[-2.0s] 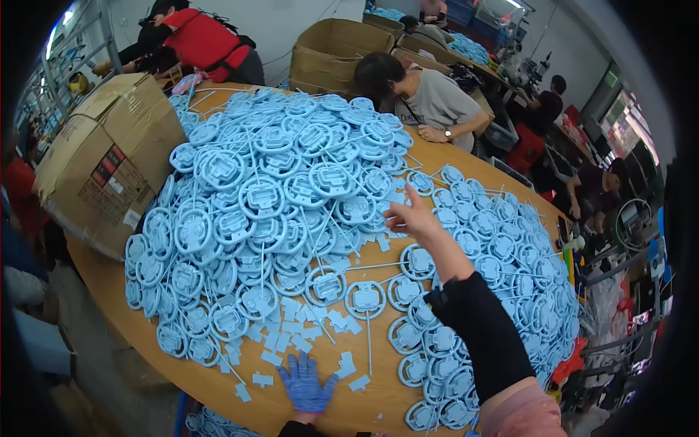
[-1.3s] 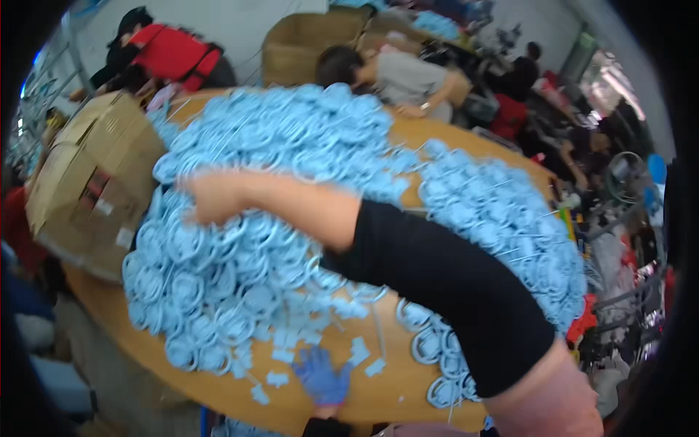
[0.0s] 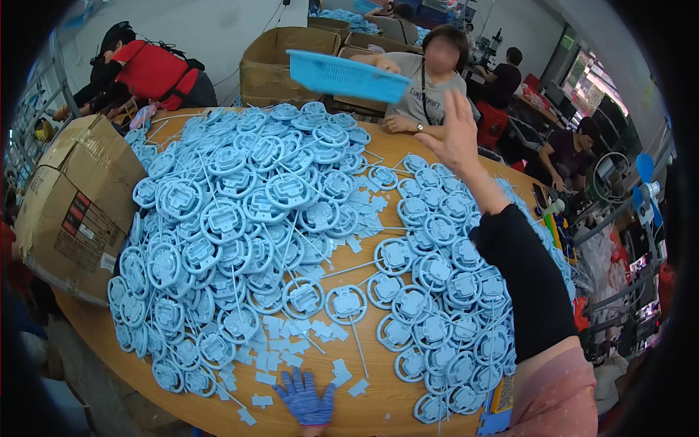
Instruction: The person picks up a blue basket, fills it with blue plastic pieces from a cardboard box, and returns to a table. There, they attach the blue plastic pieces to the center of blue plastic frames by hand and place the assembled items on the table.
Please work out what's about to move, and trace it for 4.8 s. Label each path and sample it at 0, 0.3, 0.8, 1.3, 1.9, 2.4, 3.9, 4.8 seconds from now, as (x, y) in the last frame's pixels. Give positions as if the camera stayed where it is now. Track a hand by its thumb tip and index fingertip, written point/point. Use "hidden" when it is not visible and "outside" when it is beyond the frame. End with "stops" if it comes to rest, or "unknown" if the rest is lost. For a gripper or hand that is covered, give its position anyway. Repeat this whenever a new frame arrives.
light blue plastic basket: (347, 76) (381, 134) (350, 380) outside outside hidden (166, 412) (191, 379)
taped cardboard box of blue pieces: hidden hidden hidden (155, 381) (155, 381) (155, 381) (155, 381) (147, 368)
left hand: (336, 385)/(311, 372) (338, 384)/(313, 371) (342, 387)/(323, 372) outside outside unknown
right hand: (428, 135)/(456, 92) (392, 180)/(385, 168) (405, 414)/(385, 409) outside outside outside (181, 426)/(183, 422) (198, 392)/(209, 390)

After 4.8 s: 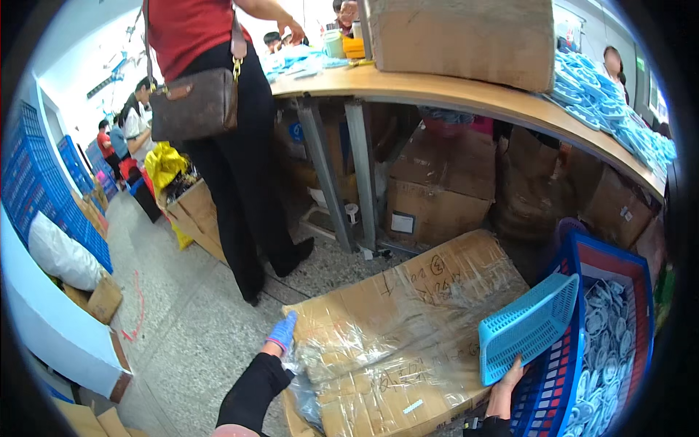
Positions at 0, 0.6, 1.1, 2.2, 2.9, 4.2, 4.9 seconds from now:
light blue plastic basket: (529, 327) (533, 308) (551, 298) (626, 233) (503, 309) (482, 240) (471, 310)
taped cardboard box of blue pieces: (404, 339) (430, 349) (426, 363) (437, 386) (377, 373) (389, 382) (408, 395)
clear plastic liner bag: hidden hidden hidden hidden (366, 384) (366, 384) (398, 395)
left hand: (298, 312)/(300, 319) (311, 364)/(293, 359) (422, 402)/(410, 375) (421, 392)/(420, 384) (319, 285)/(315, 257) (407, 390)/(414, 394) (448, 412)/(448, 405)
right hand: (521, 357)/(528, 354) (531, 339)/(542, 331) (574, 332)/(571, 316) (660, 283)/(648, 263) (547, 320)/(545, 309) (525, 245)/(520, 231) (485, 317)/(510, 289)

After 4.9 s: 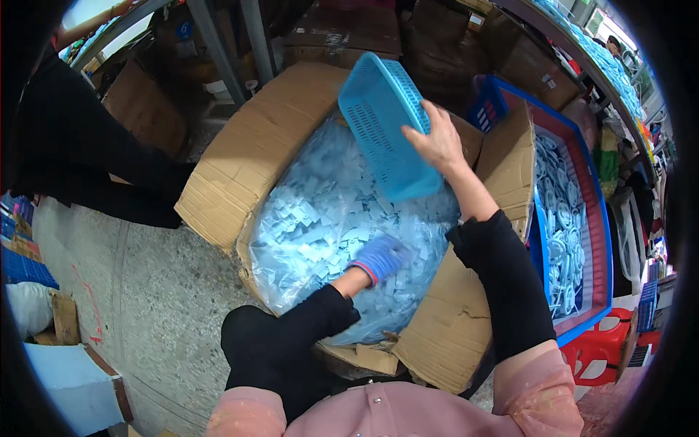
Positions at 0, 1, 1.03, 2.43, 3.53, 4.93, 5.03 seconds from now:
light blue plastic basket: (389, 127) (390, 182) (393, 180) (373, 184) (393, 188) (401, 204) (399, 203)
taped cardboard box of blue pieces: (355, 229) (349, 197) stops
clear plastic liner bag: (344, 240) (333, 224) (333, 225) (336, 248) (330, 252) (324, 233) (325, 233)
left hand: (407, 255)/(402, 247) (294, 230)/(288, 229) (294, 227)/(287, 228) (261, 233)/(258, 241) (277, 245)/(286, 255) (292, 223)/(283, 222) (292, 225)/(285, 225)
right hand: (407, 129)/(426, 101) (401, 218)/(397, 172) (400, 216)/(398, 170) (394, 224)/(388, 175) (411, 219)/(416, 171) (410, 225)/(434, 190) (409, 225)/(432, 190)

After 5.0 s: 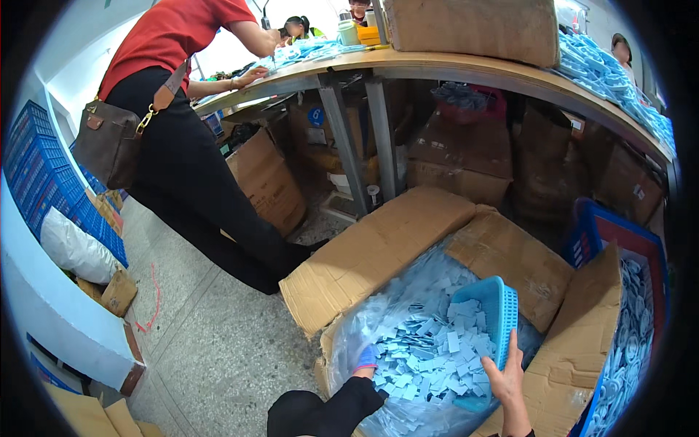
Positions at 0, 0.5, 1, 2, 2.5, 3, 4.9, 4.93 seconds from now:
light blue plastic basket: (484, 341) (473, 348) (479, 347) (470, 341) (458, 345) (464, 343) (441, 289) (437, 280)
bunch of small flat blue plastic pieces: (435, 350) (440, 352) (461, 348) (474, 342) (457, 347) (467, 344) (435, 281) (430, 269)
small flat blue plastic piece: hidden hidden hidden (568, 276) (509, 295) (522, 299) hidden hidden
left hand: (382, 333)/(376, 331) (404, 335)/(395, 336) (473, 340)/(466, 321) (464, 351)/(460, 317) (413, 360)/(401, 346) (448, 309)/(438, 288) (330, 319)/(337, 300) (330, 310)/(338, 296)
right hand: (485, 363)/(517, 332) (478, 368)/(508, 337) (489, 367)/(512, 343) (491, 358)/(487, 356) (533, 277)/(545, 264) (523, 302)/(524, 295) unknown

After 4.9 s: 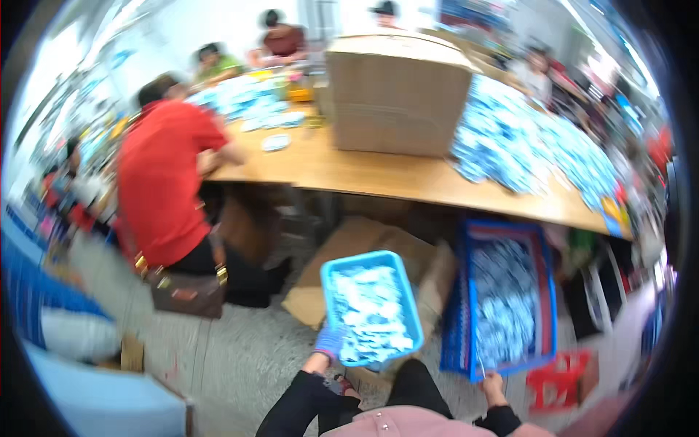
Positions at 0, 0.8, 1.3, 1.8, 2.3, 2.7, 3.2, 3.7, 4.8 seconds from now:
light blue plastic basket: (371, 308) (371, 302) (385, 293) (407, 314) (502, 317) (559, 284) (586, 256) (582, 247) (568, 163)
bunch of small flat blue plastic pieces: (370, 312) (347, 316) (364, 299) (384, 311) (472, 312) (533, 284) (563, 261) (558, 255) (544, 167)
thin light blue plastic stick: (481, 364) (497, 228) hidden hidden hidden hidden hidden hidden hidden
left hand: (346, 326)/(343, 319) (371, 319)/(361, 315) (383, 314)/(376, 306) (399, 338)/(391, 328) (505, 338)/(499, 333) (565, 301)/(557, 295) (592, 268)/(586, 267) (592, 261)/(585, 262) (564, 157)/(567, 170)
right hand: (481, 378)/(482, 375) (500, 233)/(497, 236) (500, 372)/(498, 374) outside outside (585, 399)/(584, 398) (616, 341)/(615, 342) (614, 241)/(611, 239) (580, 155)/(577, 150)

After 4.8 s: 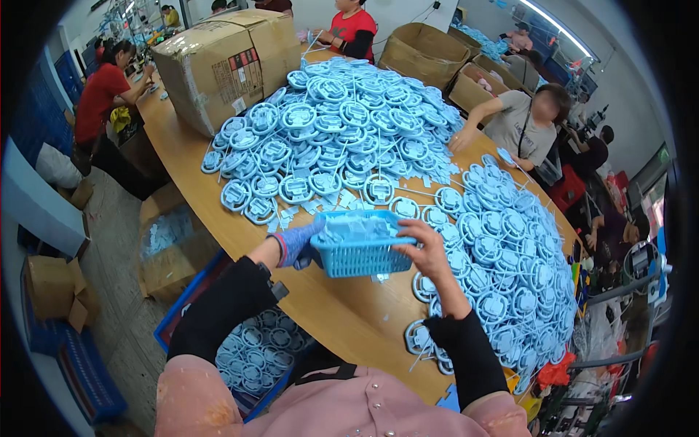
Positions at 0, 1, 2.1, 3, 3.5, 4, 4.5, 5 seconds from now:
light blue plastic basket: (363, 244) (386, 210) (448, 334) (504, 376) (263, 362) (181, 250) stops
bunch of small flat blue plastic pieces: (356, 228) (326, 217) (357, 215) stops
left hand: (321, 217)/(320, 245) (310, 270)/(294, 247) (314, 268)/(300, 243) (314, 358)/(296, 338) (227, 417)/(222, 413) (247, 419)/(248, 417) (256, 333)/(253, 319) (272, 264)/(271, 270)
right hand: (393, 249)/(399, 233) (407, 183)/(412, 191) (486, 408)/(501, 410) outside/(519, 431) (244, 393)/(249, 387) (241, 358)/(242, 345) (410, 381)/(416, 372) (402, 382)/(412, 377)

